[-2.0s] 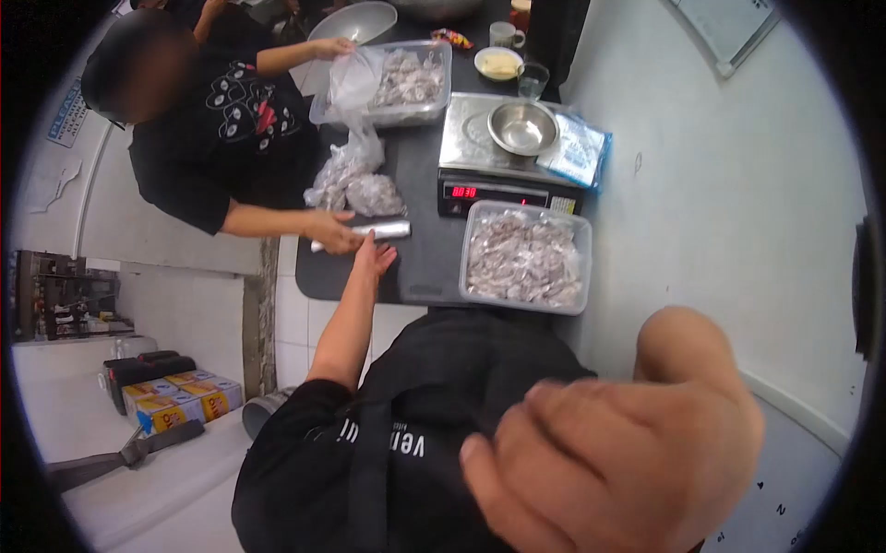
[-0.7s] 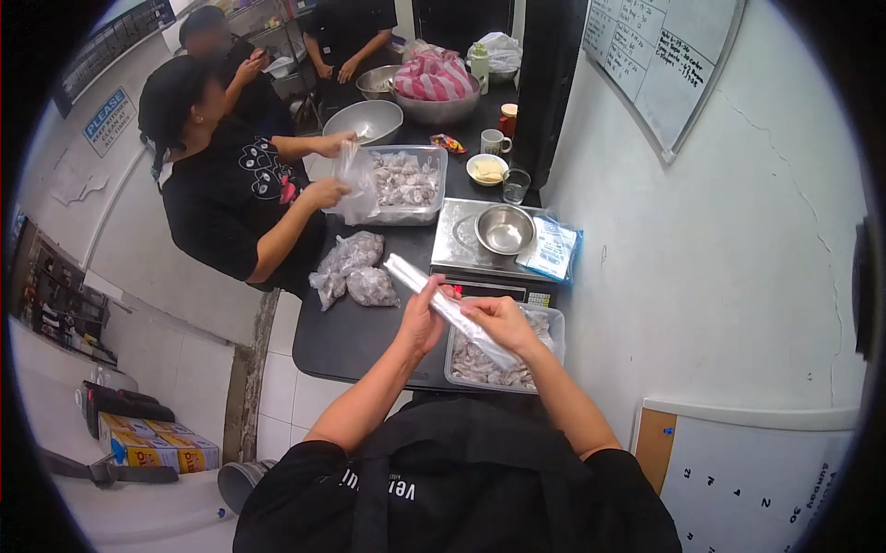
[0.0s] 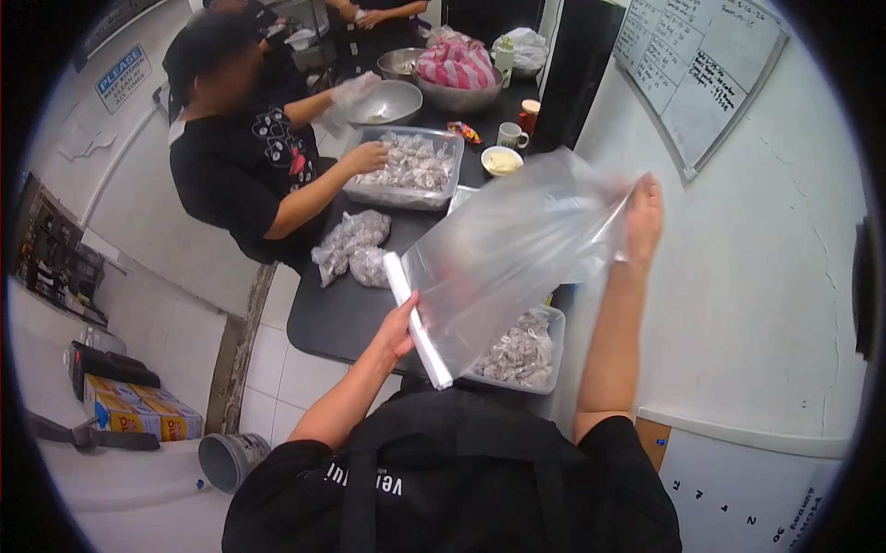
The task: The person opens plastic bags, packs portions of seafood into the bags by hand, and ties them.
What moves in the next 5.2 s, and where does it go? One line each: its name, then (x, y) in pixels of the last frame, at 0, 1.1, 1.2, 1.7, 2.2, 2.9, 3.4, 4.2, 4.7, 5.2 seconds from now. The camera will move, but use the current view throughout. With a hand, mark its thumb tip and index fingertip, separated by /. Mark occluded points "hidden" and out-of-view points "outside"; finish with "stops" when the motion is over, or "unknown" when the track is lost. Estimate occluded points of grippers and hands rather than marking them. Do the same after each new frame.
roll of plastic bags: (417, 319) (423, 305) (419, 305) (382, 313) (416, 309) (386, 314) (387, 321) (363, 329) stops
clear plastic bag: (523, 249) (489, 264) (503, 255) (569, 244) (471, 323) (512, 257) (472, 326) (522, 264) (436, 315) (438, 309)
bunch of clear plastic bags: hidden hidden hidden hidden (418, 278) (446, 289) (454, 319) (504, 274) (439, 323) (429, 312)
left hand: (415, 295)/(432, 296) (393, 277)/(433, 281) (407, 283)/(433, 289) (380, 291)/(392, 301) (402, 282)/(423, 279) (386, 291)/(396, 304) (369, 293)/(405, 287) (360, 307)/(369, 316) (408, 312)/(409, 286) (419, 304)/(424, 307)
right hand: (642, 175)/(622, 179) (559, 186)/(544, 183) (591, 177)/(573, 172) (607, 191)/(599, 189) (457, 271)/(449, 260) (568, 225)/(556, 227) (416, 305)/(413, 296) (549, 222)/(542, 227) (448, 256)/(439, 260) (482, 266)/(481, 270)

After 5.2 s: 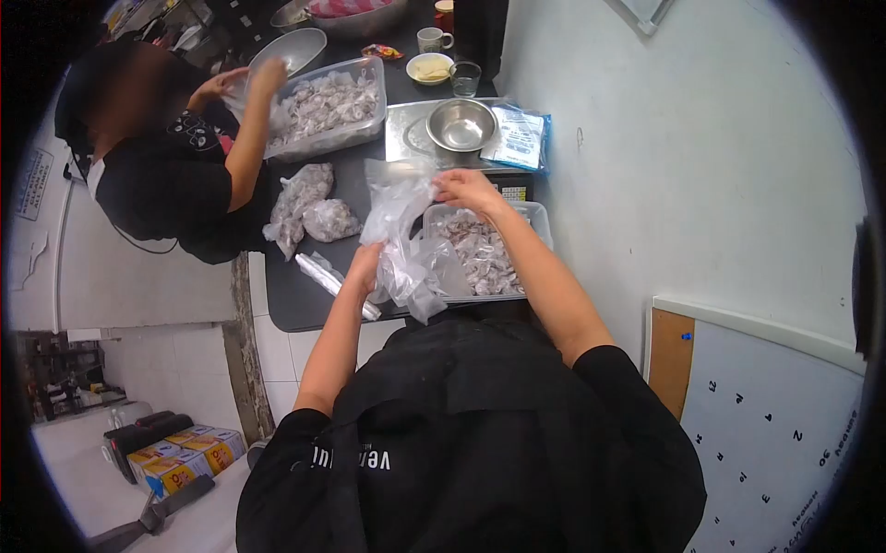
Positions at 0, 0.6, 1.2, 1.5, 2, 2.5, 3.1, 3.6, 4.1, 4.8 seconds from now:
clear plastic bag: (404, 242) (499, 251) (505, 247) (505, 250) (502, 236) (499, 246) (480, 269) (456, 252) (452, 247) (469, 246)
handful of wrapped seafood portions: hidden hidden hidden hidden hidden hidden hidden hidden (547, 238) (531, 261)
left hand: (384, 243)/(391, 244) (394, 230)/(341, 201) (461, 243)/(465, 235) (459, 247)/(463, 249) (489, 269)/(489, 264) (477, 258)/(486, 258) (438, 257)/(446, 245) (426, 256)/(418, 237) (420, 261)/(404, 230) (459, 274)/(438, 224)
right hand: (434, 181)/(435, 185) (489, 204)/(482, 206) (537, 174)/(533, 179) (554, 170)/(557, 166) (501, 262)/(511, 256) (511, 272)/(508, 270) (518, 254)/(516, 249) (505, 270)/(503, 250) (544, 223)/(539, 226) (538, 228)/(526, 224)

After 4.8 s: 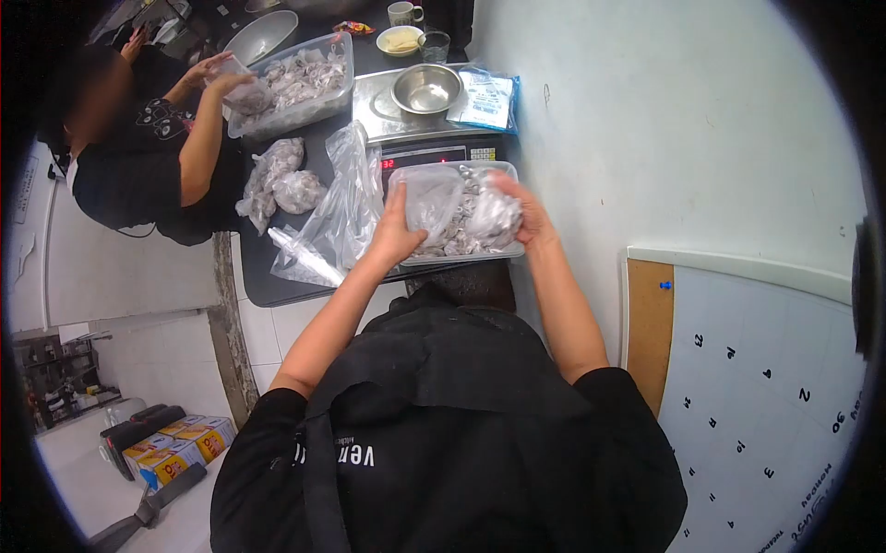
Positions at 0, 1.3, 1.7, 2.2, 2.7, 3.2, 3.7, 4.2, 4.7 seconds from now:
clear plastic bag: (431, 203) (411, 204) (409, 205) (427, 210) (412, 206) (419, 206) (425, 210) (406, 206) (411, 206)
left hand: (422, 232)/(398, 182) (400, 223)/(373, 179) (387, 213)/(356, 171) (415, 233)/(398, 172) (389, 223)/(361, 172) (395, 227)/(371, 172) (406, 236)/(388, 174) (380, 231)/(351, 178) (386, 227)/(361, 170)
right hand: (497, 178)/(486, 175) (443, 230)/(455, 224) (454, 226)/(458, 213) (436, 183)/(427, 190) (498, 204)/(498, 201) (476, 201)/(477, 195) (440, 188)/(441, 195) (470, 235)/(468, 227) (470, 218)/(479, 209)

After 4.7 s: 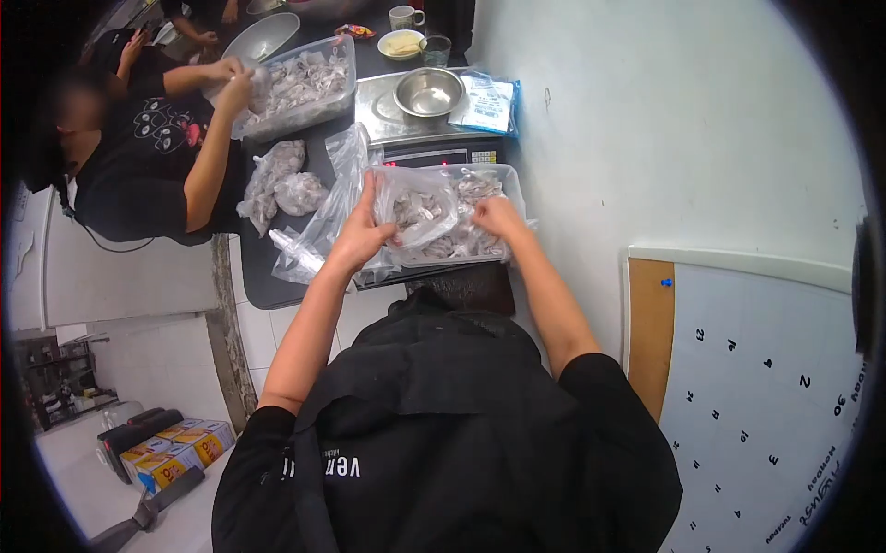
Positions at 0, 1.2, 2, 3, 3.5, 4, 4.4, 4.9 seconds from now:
clear plastic bag: (415, 207) (404, 211) (411, 215) (426, 215) (413, 196) (416, 210) (435, 285) (417, 284)
handful of wrapped seafood portions: hidden (513, 181) (418, 218) hidden hidden hidden hidden hidden
left hand: (391, 228)/(366, 171) (383, 230)/(345, 184) (392, 237)/(361, 172) (407, 185)/(415, 176) (430, 240)/(377, 160) (455, 224)/(459, 200) (456, 279)/(463, 277) (432, 270)/(438, 259)
right hand: (472, 220)/(481, 211) (513, 169)/(512, 166) (414, 195)/(421, 194) (455, 221)/(471, 156) (399, 168)/(399, 155) (345, 205)/(355, 178) (373, 157)/(395, 131) (407, 260)/(398, 234)

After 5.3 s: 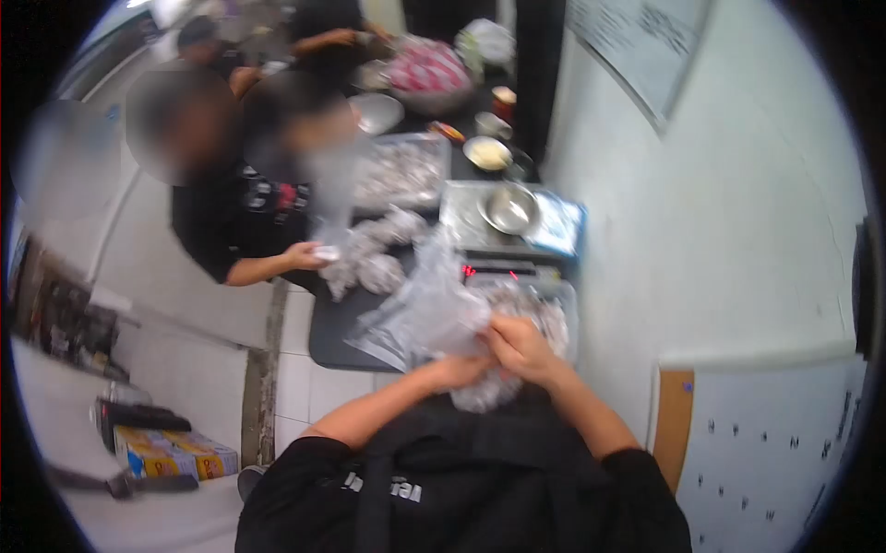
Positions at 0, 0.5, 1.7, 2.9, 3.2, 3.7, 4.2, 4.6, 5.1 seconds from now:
clear plastic bag: (478, 366) (458, 366) (468, 355) (469, 347) (472, 357) (485, 363) (489, 357) (440, 377) (434, 357)
left hand: (493, 365)/(492, 366) (489, 375)/(494, 372) (495, 349)/(497, 353) (477, 351)/(481, 348) (481, 350)/(485, 342) (507, 358)/(508, 351) (499, 346)/(506, 347) (456, 340)/(459, 339) (417, 356)/(412, 343)
right hand: (479, 337)/(472, 324) (458, 301)/(444, 302) (476, 286)/(459, 294) (465, 307)/(450, 298) (476, 292)/(468, 298) (470, 282)/(478, 291) (574, 221)/(540, 234) (419, 381)/(399, 329) (436, 349)/(445, 337)

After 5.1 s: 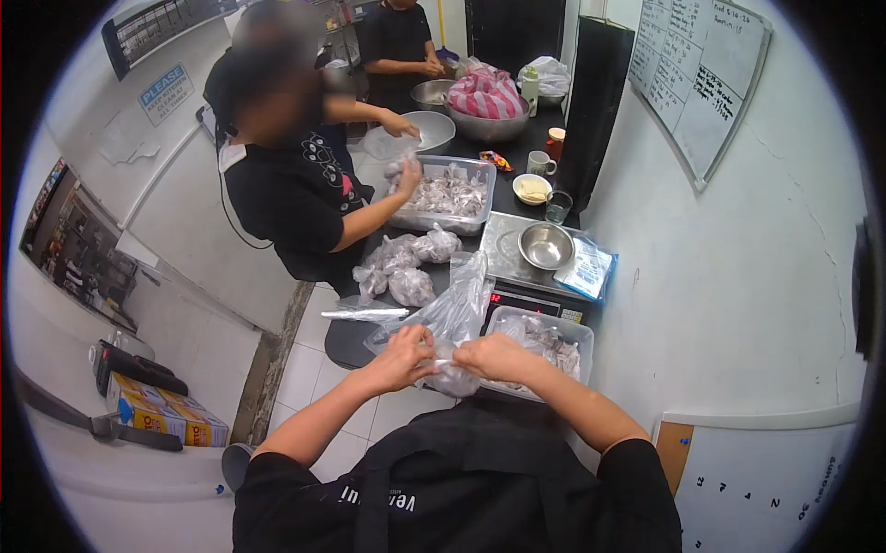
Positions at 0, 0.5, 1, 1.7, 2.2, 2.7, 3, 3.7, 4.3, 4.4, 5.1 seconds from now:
clear plastic bag: (453, 375) (496, 309) (476, 368) (472, 367) (501, 369) (494, 376) (492, 377) (486, 377) (486, 376) (489, 378) (477, 347)
left hand: (436, 370)/(434, 358) (482, 324)/(490, 320) (467, 356)/(471, 354) (475, 346)/(478, 343) (506, 360)/(512, 347) (498, 342)/(490, 326) (492, 343)/(482, 329) (488, 351)/(487, 335) (493, 345)/(492, 333) (494, 345)/(493, 337) (428, 318)/(422, 304)
right hand: (456, 367)/(466, 357) (482, 366)/(482, 387) (495, 351)/(499, 353) (478, 379)/(488, 378) (534, 331)/(531, 336) (497, 361)/(496, 341) (492, 355)/(492, 343) (491, 360)/(488, 351) (495, 353)/(493, 347) (494, 354)/(492, 348) (479, 317)/(483, 316)

